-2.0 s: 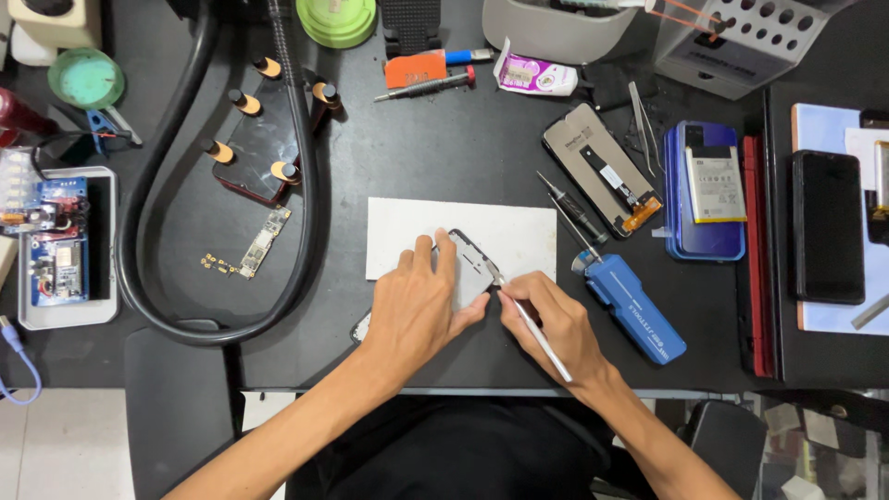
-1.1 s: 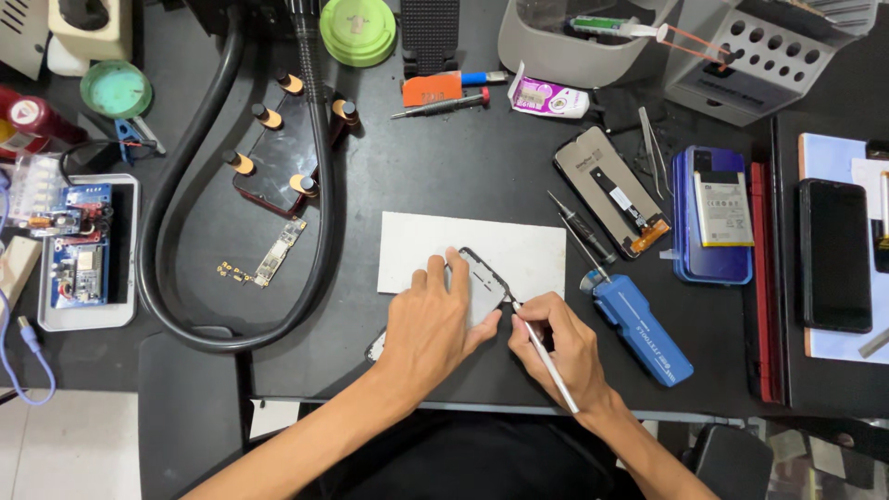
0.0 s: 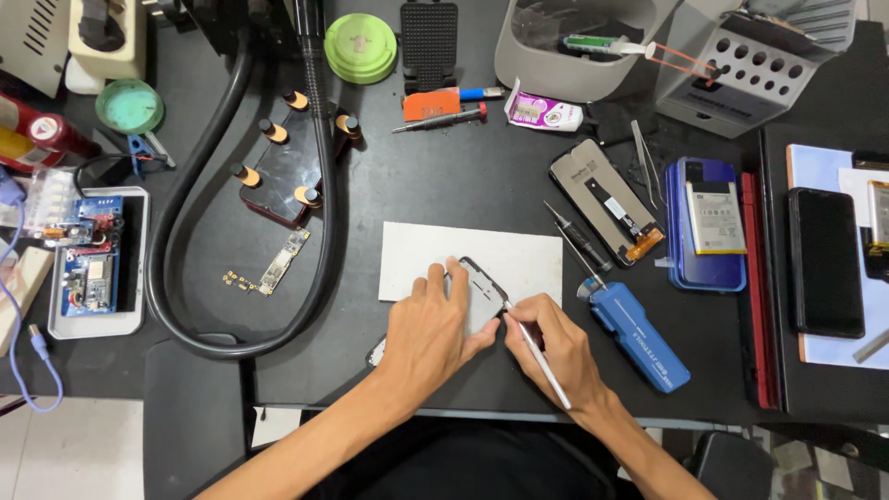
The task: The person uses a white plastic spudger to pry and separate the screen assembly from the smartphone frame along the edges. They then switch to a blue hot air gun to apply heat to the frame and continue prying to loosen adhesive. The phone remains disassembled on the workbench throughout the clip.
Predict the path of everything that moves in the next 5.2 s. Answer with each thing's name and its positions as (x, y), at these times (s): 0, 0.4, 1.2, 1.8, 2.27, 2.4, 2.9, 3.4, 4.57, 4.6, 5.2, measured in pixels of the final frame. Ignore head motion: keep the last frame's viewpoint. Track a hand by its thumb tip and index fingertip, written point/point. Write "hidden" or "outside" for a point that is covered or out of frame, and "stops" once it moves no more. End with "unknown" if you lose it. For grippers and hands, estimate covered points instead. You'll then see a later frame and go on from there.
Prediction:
thin white-silver spudger: (536, 354) (543, 357) (547, 347) (548, 362) (538, 365) (538, 364) (545, 359) (556, 347) (538, 370) stops
left hand: (491, 327)/(450, 262) (494, 329)/(453, 262) (495, 333)/(455, 263) (497, 332)/(457, 261) (498, 330)/(458, 261) (499, 329)/(459, 260) (500, 332)/(460, 261) (498, 335)/(458, 265) (500, 345)/(464, 276) stops
right hand: (509, 325)/(520, 315) (511, 325)/(522, 319) (514, 322)/(523, 310) (520, 334)/(533, 328) (513, 333)/(525, 327) (513, 331)/(523, 324) (515, 329)/(525, 322) (531, 328)/(545, 323) (517, 350)/(525, 341) stops

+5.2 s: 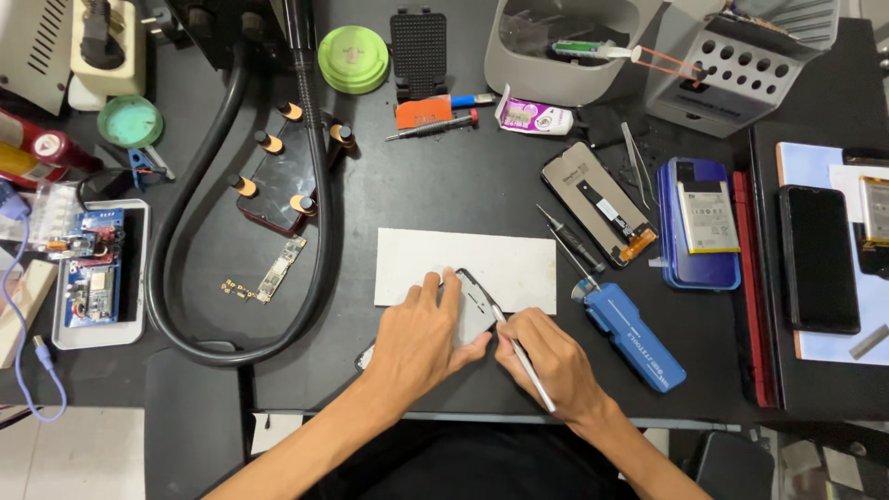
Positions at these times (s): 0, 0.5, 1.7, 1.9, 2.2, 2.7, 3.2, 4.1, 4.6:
thin white-silver spudger: (522, 357) (520, 351) (522, 344) (518, 339) (521, 339) (524, 331) (529, 331) (516, 343) (516, 341)
right hand: (501, 341)/(505, 329) (503, 338)/(507, 327) (500, 330)/(505, 320) (498, 329)/(503, 317) (500, 328)/(503, 316) (499, 316)/(500, 305) (510, 314)/(516, 306) (493, 332)/(502, 320) (491, 328)/(500, 320)

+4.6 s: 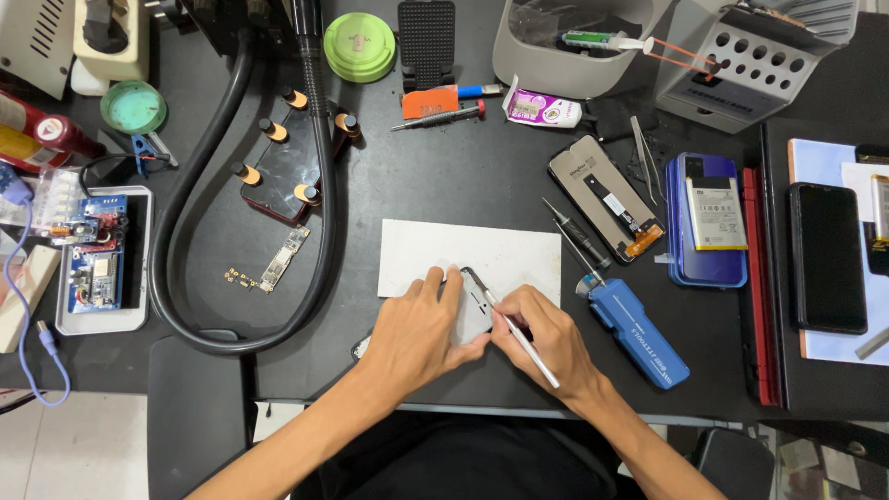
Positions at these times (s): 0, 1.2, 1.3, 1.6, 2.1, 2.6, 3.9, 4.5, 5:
thin white-silver spudger: (518, 335) (526, 323) (521, 331) (520, 334) (520, 331) (543, 310) (540, 337) (542, 330) (564, 298)
left hand: (482, 344)/(451, 272) (474, 347)/(449, 272) (475, 351)/(451, 276) (476, 352)/(452, 278) (468, 350)/(455, 278) (476, 356)/(468, 278) (485, 355)/(475, 280) (484, 356)/(475, 277) (488, 360)/(490, 280)
right hand: (493, 321)/(502, 313) (501, 307)/(503, 295) (495, 313)/(501, 300) (494, 314)/(499, 302) (497, 314)/(499, 303) (515, 300)/(515, 293) (512, 320)/(518, 312) (513, 316)/(515, 305) (527, 290)/(520, 272)

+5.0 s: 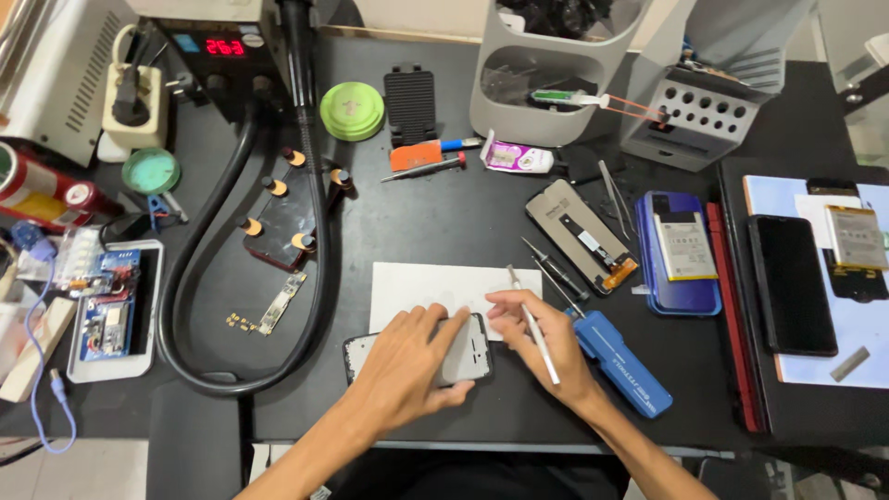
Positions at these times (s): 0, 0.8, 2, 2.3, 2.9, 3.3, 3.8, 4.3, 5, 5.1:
gray smartphone frame with black edges: (418, 354) (461, 293) (468, 384) (476, 387) (470, 379) (466, 379) (446, 348) (374, 265) (417, 269) (426, 268)
thin white-silver spudger: (533, 326) (561, 322) (526, 328) (523, 331) (521, 330) (524, 330) (531, 321) (492, 234) (507, 242) (507, 242)
blue handheld electric tool with metal tip: (622, 362) (622, 362) (622, 362) (622, 362) (622, 362) (622, 362) (622, 362) (622, 362) (622, 362) (621, 340)
left hand: (462, 390)/(461, 311) (493, 356)/(462, 306) (481, 363)/(499, 314) (489, 365)/(504, 315) (485, 355)/(504, 314) (489, 355)/(503, 316) (486, 339)/(492, 307) (406, 306)/(435, 254) (412, 268)/(454, 247) (416, 261)/(465, 248)
right hand: (498, 320)/(491, 303) (532, 303)/(522, 303) (497, 322)/(499, 309) (504, 328)/(503, 313) (496, 332)/(508, 321) (495, 333)/(508, 321) (506, 318)/(516, 313) (486, 255)/(500, 255) (581, 308)/(600, 277) (590, 331)/(615, 293)

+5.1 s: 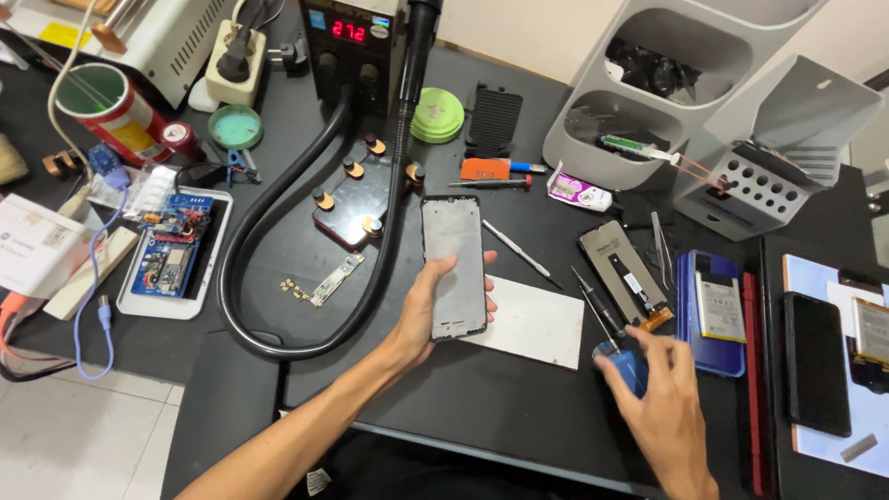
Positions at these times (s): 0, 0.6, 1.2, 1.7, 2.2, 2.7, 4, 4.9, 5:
gray smartphone frame with black edges: (454, 267) (479, 262) (491, 263) (491, 264) (493, 265) (488, 261) (487, 255) stops
blue handheld electric tool with metal tip: (632, 378) (632, 394) (607, 390) (661, 399) (670, 426) (671, 419) (586, 392) stops
small gray triangular opening pick: hidden (586, 361) (561, 371) (623, 361) (620, 359) hidden (626, 368) stops
left hand: (449, 257)/(493, 257) (452, 232)/(512, 247) (470, 232)/(523, 254) (473, 232)/(524, 257) (474, 234)/(525, 259) (462, 226)/(523, 249) (463, 226)/(518, 248) stops
right hand: (600, 364)/(632, 332) (588, 394)/(610, 347) (576, 399)/(582, 349) (620, 395)/(647, 359) (630, 412)/(628, 360) (633, 404)/(634, 351) (557, 402)/(563, 351) (552, 409)/(558, 360) (553, 409)/(560, 362)

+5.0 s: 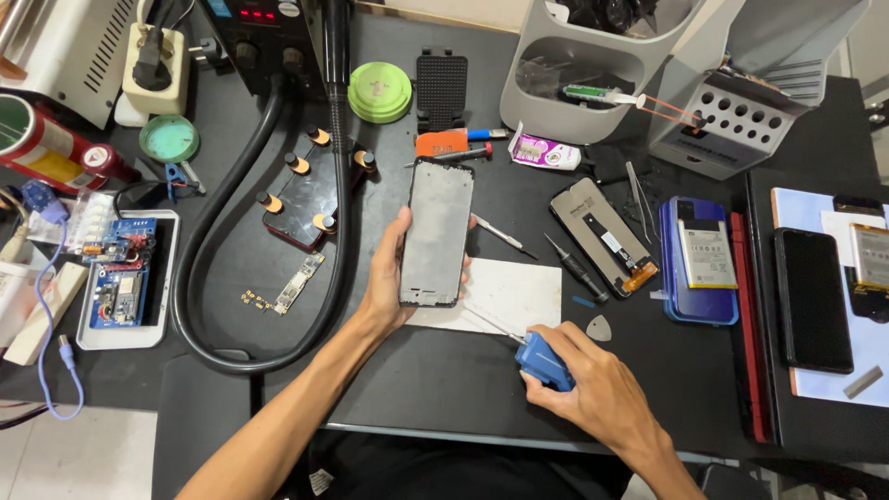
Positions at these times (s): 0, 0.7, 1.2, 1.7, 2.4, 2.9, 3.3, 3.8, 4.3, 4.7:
gray smartphone frame with black edges: (436, 232) (444, 237) (443, 234) (435, 236) (439, 237) (435, 236) (437, 236) (445, 240) (464, 268) (466, 273)
blue handheld electric tool with metal tip: (553, 368) (559, 370) (558, 370) (555, 373) (539, 382) (520, 390) (527, 385) (553, 369) (593, 355) (591, 351)
left hand: (401, 209)/(468, 221) (411, 215)/(473, 224) (409, 216)/(472, 223) (400, 216)/(463, 216) (400, 217)/(470, 218) (399, 226)/(466, 214) (401, 233)/(459, 219) (410, 222)/(474, 223) (445, 237)/(491, 272) (452, 242)/(487, 283)
right hand: (529, 381)/(532, 331) (535, 382)/(537, 328) (533, 383)/(535, 329) (527, 386)/(530, 336) (512, 397)/(515, 346) (493, 405)/(498, 352) (500, 399)/(504, 347) (522, 383)/(527, 327) (568, 365)/(574, 307) (565, 360)/(572, 305)

